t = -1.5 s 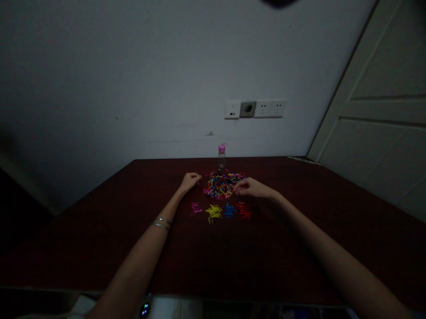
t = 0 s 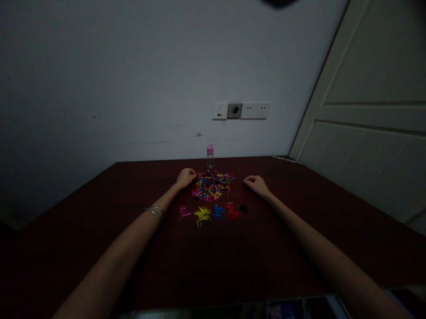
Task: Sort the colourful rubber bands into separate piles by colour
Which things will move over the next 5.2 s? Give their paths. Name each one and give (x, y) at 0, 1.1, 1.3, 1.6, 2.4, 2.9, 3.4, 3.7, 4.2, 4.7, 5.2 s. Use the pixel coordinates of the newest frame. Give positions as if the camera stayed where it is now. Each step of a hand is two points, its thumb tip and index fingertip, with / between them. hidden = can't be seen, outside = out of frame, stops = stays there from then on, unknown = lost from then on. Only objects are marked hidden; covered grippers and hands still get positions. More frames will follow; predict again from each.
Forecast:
red rubber band: hidden hidden hidden hidden hidden (233, 173) (228, 192) (231, 197) hidden hidden hidden
left hand: (196, 175)/(196, 175) (192, 175)/(191, 173) (187, 175)/(186, 174) (189, 177)/(188, 174) stops
right hand: (245, 181)/(244, 184) (245, 181)/(244, 184) (246, 181)/(244, 183) (245, 181)/(243, 182) (235, 174)/(232, 171) (235, 174)/(232, 171) (235, 193)/(230, 191) (237, 197)/(231, 194) (247, 190)/(242, 188) (245, 193)/(239, 191) (244, 193)/(238, 192)

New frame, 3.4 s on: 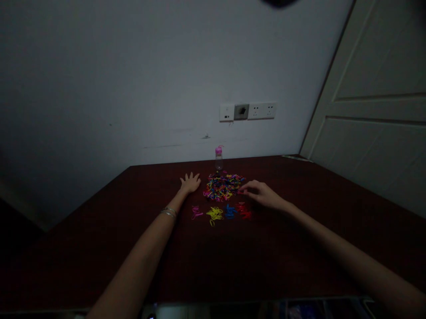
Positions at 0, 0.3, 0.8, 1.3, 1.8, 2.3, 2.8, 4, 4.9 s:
yellow rubber band: hidden hidden hidden hidden (205, 181) (210, 196) (212, 214) hidden hidden
right hand: (246, 193)/(240, 192) (248, 197)/(242, 195) (258, 190)/(252, 188) (256, 193)/(250, 191) (255, 192)/(249, 192) (254, 194)/(249, 194) (254, 195)/(248, 194) (252, 197)/(247, 196) (238, 194)/(236, 194)

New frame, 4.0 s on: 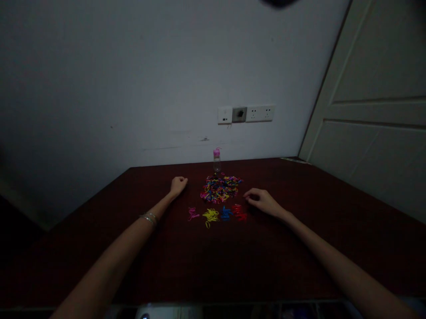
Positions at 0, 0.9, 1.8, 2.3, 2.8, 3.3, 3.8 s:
pink rubber band: hidden hidden (211, 200) (197, 210) hidden hidden hidden
left hand: (187, 179)/(187, 184) (187, 180)/(187, 185) (188, 181)/(188, 186) (188, 181)/(189, 185) (193, 183)/(193, 185) (198, 216)/(202, 215) (198, 212)/(202, 213)
right hand: (249, 199)/(244, 198) (235, 196)/(234, 196) (215, 201)/(213, 201) (202, 207)/(200, 209) (210, 198)/(208, 200) (216, 191)/(215, 193) (218, 192)/(217, 194)

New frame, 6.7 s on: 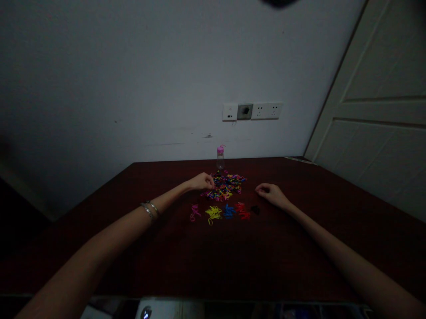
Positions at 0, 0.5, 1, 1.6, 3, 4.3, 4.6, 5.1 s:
red rubber band: (214, 188) (243, 204) hidden hidden hidden hidden hidden hidden
left hand: (213, 189)/(213, 190) (241, 204)/(244, 204) (191, 171)/(192, 176) (190, 173)/(192, 178) (189, 174)/(191, 178) (205, 185)/(206, 182) (206, 185)/(208, 185) (204, 182)/(205, 183)
right hand: (259, 193)/(256, 192) (259, 193)/(256, 192) (259, 193)/(256, 192) (247, 188)/(242, 184) (247, 186)/(243, 180) (255, 197)/(250, 191) stops

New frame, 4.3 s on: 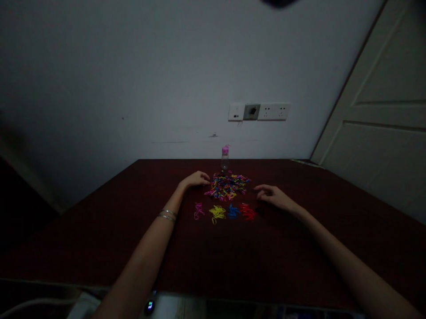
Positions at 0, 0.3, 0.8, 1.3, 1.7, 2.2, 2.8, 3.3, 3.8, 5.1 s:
red rubber band: hidden (210, 183) (209, 182) (242, 198) (248, 209) hidden hidden hidden hidden hidden
left hand: (209, 184)/(210, 181) (210, 184)/(211, 184) (208, 181)/(209, 182) (237, 200)/(241, 202) (245, 210)/(250, 210) (223, 181)/(223, 183) (199, 172)/(201, 173) (194, 172)/(196, 175) (195, 175)/(198, 178) (196, 176)/(198, 179)
right hand: (260, 198)/(254, 191) (259, 199)/(254, 193) (260, 199)/(254, 194) (259, 200)/(254, 195) (259, 200)/(254, 195) (257, 205)/(256, 209) (261, 205)/(264, 213) (262, 196)/(257, 197) (248, 189)/(247, 188) (254, 185)/(254, 187)

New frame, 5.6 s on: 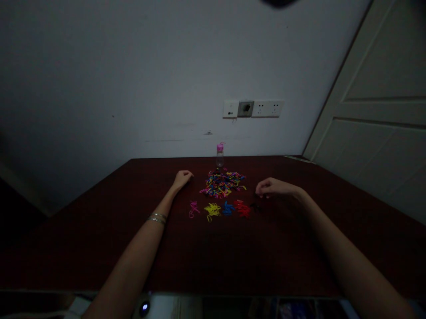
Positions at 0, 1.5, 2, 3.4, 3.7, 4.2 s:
left hand: (191, 175)/(193, 177) (245, 185)/(245, 186) (225, 191)/(228, 194) (194, 170)/(194, 176) stops
right hand: (258, 193)/(258, 195) (258, 181)/(257, 183) (259, 182)/(257, 183) (243, 189)/(238, 185) stops

